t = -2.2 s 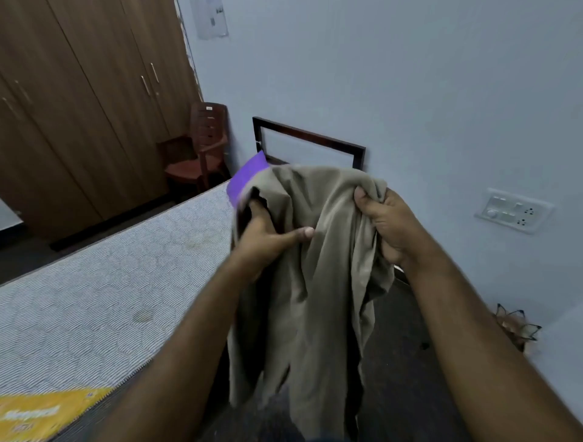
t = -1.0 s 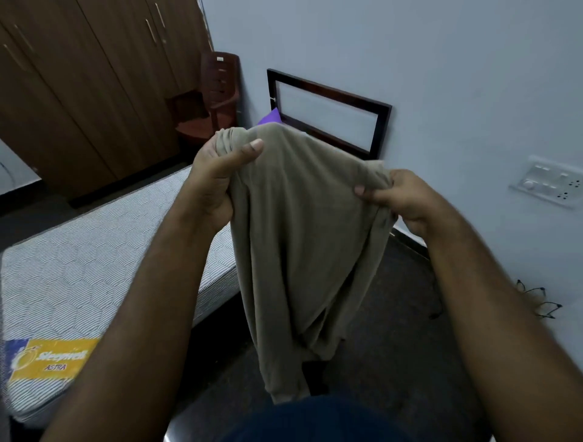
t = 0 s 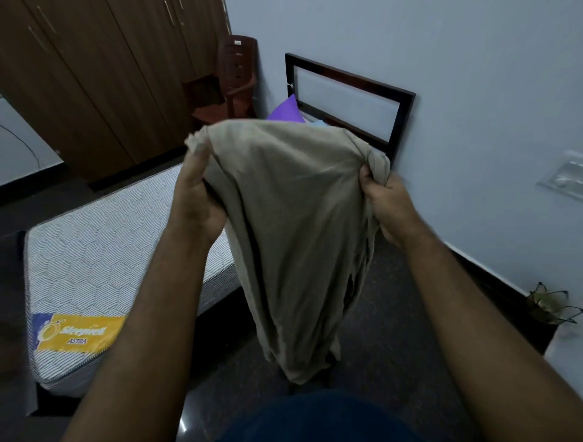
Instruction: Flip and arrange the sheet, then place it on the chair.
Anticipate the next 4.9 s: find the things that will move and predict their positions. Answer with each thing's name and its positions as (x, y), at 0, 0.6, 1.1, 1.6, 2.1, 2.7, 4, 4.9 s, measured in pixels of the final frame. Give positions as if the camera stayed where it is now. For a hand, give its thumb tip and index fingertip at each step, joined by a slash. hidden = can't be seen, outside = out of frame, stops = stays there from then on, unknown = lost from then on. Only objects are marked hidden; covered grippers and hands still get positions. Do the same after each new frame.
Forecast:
beige sheet: (296, 232) (310, 253) (270, 251) (267, 256) (277, 255) (199, 258) (90, 231) (109, 207)
left hand: (211, 137)/(230, 142) (257, 191)/(256, 177) (269, 209)/(251, 179) (213, 205)/(224, 212) (199, 208)/(204, 208) (101, 201)/(118, 207) outside outside
right hand: (360, 166)/(351, 165) (370, 128)/(363, 147) (311, 242)/(308, 226) (317, 167)/(305, 178) (317, 159)/(326, 161) (245, 152)/(255, 136) (124, 171)/(131, 129) (117, 121)/(137, 116)

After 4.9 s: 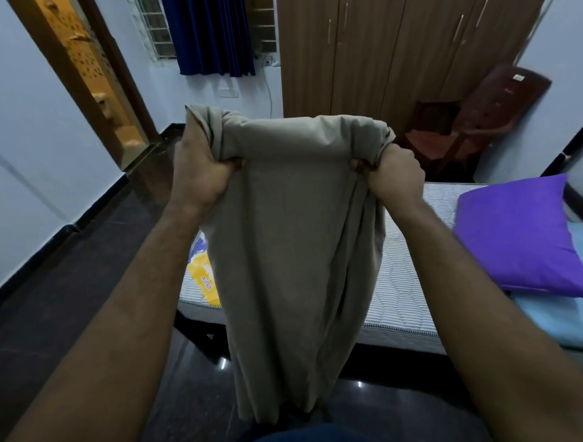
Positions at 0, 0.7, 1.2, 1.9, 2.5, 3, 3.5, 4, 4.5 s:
beige sheet: (291, 251) (278, 179) (285, 122) (299, 222) (296, 263) (300, 270) stops
left hand: (241, 156)/(220, 123) (215, 33)/(207, 5) outside (268, 133)/(265, 133) (256, 194)/(252, 200) (240, 272)/(232, 280) (248, 299)/(246, 302) (257, 262)/(258, 262) (262, 254)/(262, 256)
right hand: (357, 161)/(379, 162) (320, 63)/(316, 60) outside (348, 137)/(345, 128) (343, 227)/(335, 217) (338, 289)/(330, 281) (335, 298)/(328, 298) (320, 268)/(317, 268) (317, 251)/(319, 251)

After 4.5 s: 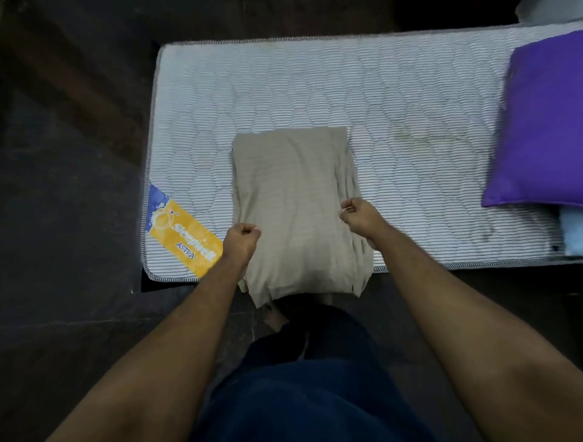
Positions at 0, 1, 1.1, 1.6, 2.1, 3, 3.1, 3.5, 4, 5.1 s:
beige sheet: (299, 214) (297, 211) (293, 216) (180, 168) outside outside outside outside outside outside
left hand: (259, 230)/(258, 231) (259, 208)/(252, 212) (245, 201)/(246, 203) outside/(19, 155) outside outside outside outside outside outside
right hand: (340, 211)/(341, 207) (328, 189)/(332, 190) (333, 182)/(335, 183) (241, 66)/(253, 13) outside outside outside outside outside outside

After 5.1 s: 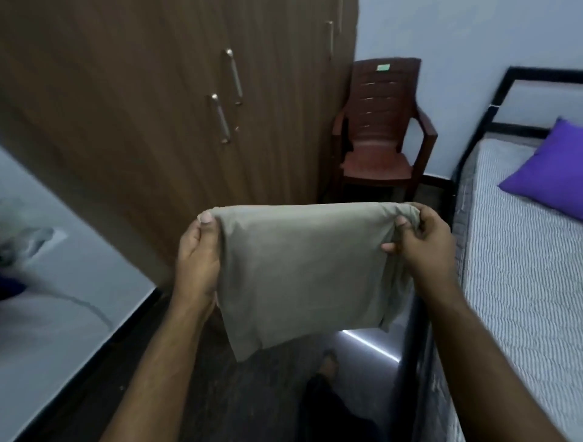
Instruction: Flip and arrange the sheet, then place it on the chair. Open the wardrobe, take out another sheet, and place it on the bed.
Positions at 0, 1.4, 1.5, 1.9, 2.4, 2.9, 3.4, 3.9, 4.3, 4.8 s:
beige sheet: (310, 272) (378, 141) stops
wooden wardrobe door with lock: (260, 109) (260, 109) (260, 109) (260, 109) (260, 109) (260, 109) (260, 109) (260, 109) (186, 48) (212, 67)
left hand: (206, 212)/(231, 218) (350, 88)/(354, 86) (352, 91)/(355, 91) (359, 82)/(355, 85) (341, 73)/(337, 74) (302, 70)/(298, 68) (276, 76)/(262, 76) (249, 72)/(230, 59) (243, 92)/(225, 59) (258, 90)/(238, 65)
right hand: (402, 218)/(402, 210) (418, 90)/(421, 92) (417, 93)/(421, 96) (410, 89)/(413, 89) (359, 74)/(356, 73) (312, 69)/(304, 62) (280, 72)/(267, 60) (246, 56)/(232, 39) (240, 60)/(227, 43) (247, 58)/(238, 46)

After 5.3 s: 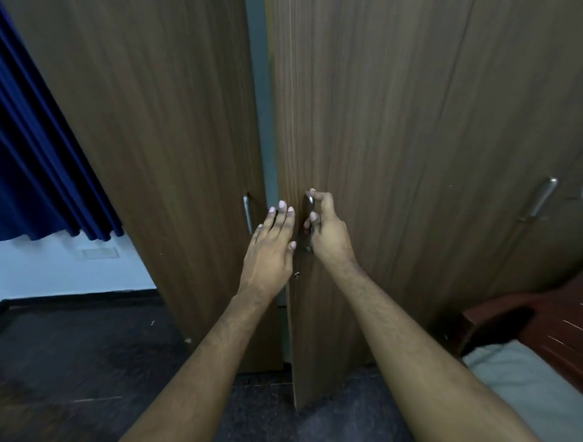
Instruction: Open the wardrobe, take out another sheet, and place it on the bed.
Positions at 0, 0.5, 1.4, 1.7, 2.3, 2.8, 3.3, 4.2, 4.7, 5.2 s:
wooden wardrobe door with lock: (355, 173) (377, 179) (455, 182) (474, 182) (474, 182) (474, 182) hidden hidden hidden hidden
wooden wardrobe door: (173, 159) (173, 159) (173, 159) (173, 159) (173, 159) (154, 97) (151, 127) (20, 206) outside outside
left hand: (290, 241)/(288, 207) (324, 269)/(329, 228) (507, 290)/(573, 260) (394, 256)/(413, 213) (254, 194)/(258, 159) (274, 143)/(256, 132) (252, 156)/(240, 154) (25, 282)/outside (153, 244)/(121, 225) (222, 192)/(206, 180)
right hand: (316, 214)/(310, 194) (368, 232)/(370, 221) outside (451, 223)/(462, 198) (288, 187)/(301, 170) (276, 157)/(291, 145) (243, 184)/(251, 163) (64, 293)/(42, 254) (158, 220)/(157, 204) (240, 183)/(245, 179)

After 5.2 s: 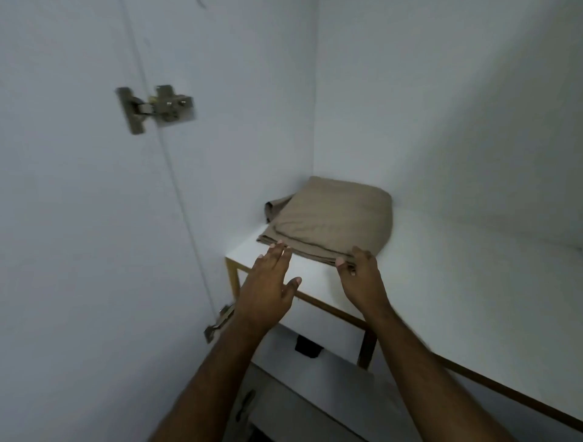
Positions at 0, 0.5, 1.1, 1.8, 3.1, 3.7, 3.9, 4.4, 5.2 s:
folded beige sheet: (330, 219) (323, 216) (319, 233) (233, 338) hidden hidden hidden hidden hidden
wooden wardrobe door: (82, 237) (82, 237) (82, 237) (82, 237) (82, 237) (82, 237) (82, 237) (96, 248) (201, 291)
left hand: (300, 278)/(288, 247) (326, 251)/(314, 225) (315, 259)/(305, 258) (201, 415)/(192, 401) unknown
right hand: (339, 262)/(352, 253) (345, 230)/(366, 241) (340, 254)/(342, 251) (235, 357)/(242, 322) unknown

